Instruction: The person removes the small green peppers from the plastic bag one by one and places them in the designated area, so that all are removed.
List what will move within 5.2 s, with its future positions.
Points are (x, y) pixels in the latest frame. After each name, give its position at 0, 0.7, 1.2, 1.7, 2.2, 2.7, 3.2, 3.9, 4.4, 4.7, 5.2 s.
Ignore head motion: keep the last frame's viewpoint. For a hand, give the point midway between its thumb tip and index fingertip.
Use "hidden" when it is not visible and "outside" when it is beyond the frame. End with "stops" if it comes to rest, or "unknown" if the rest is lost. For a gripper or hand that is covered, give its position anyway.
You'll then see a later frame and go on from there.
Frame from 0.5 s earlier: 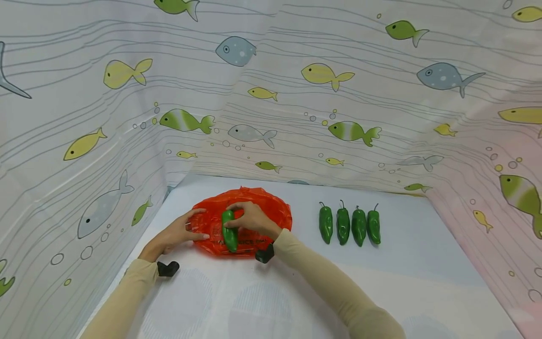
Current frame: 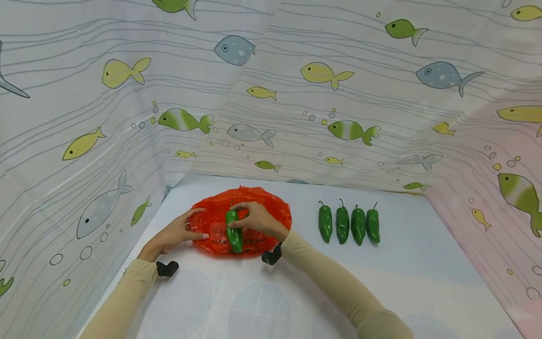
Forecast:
small green pepper: (235, 232) (244, 228) (254, 225) (264, 221) (277, 219) (290, 217) (303, 217) (329, 218) (346, 219) (358, 220) (374, 223)
right hand: (224, 219) (233, 217) (244, 213) (254, 209) (268, 207) (281, 205) (296, 205) (324, 205) (342, 206) (355, 207) (372, 210)

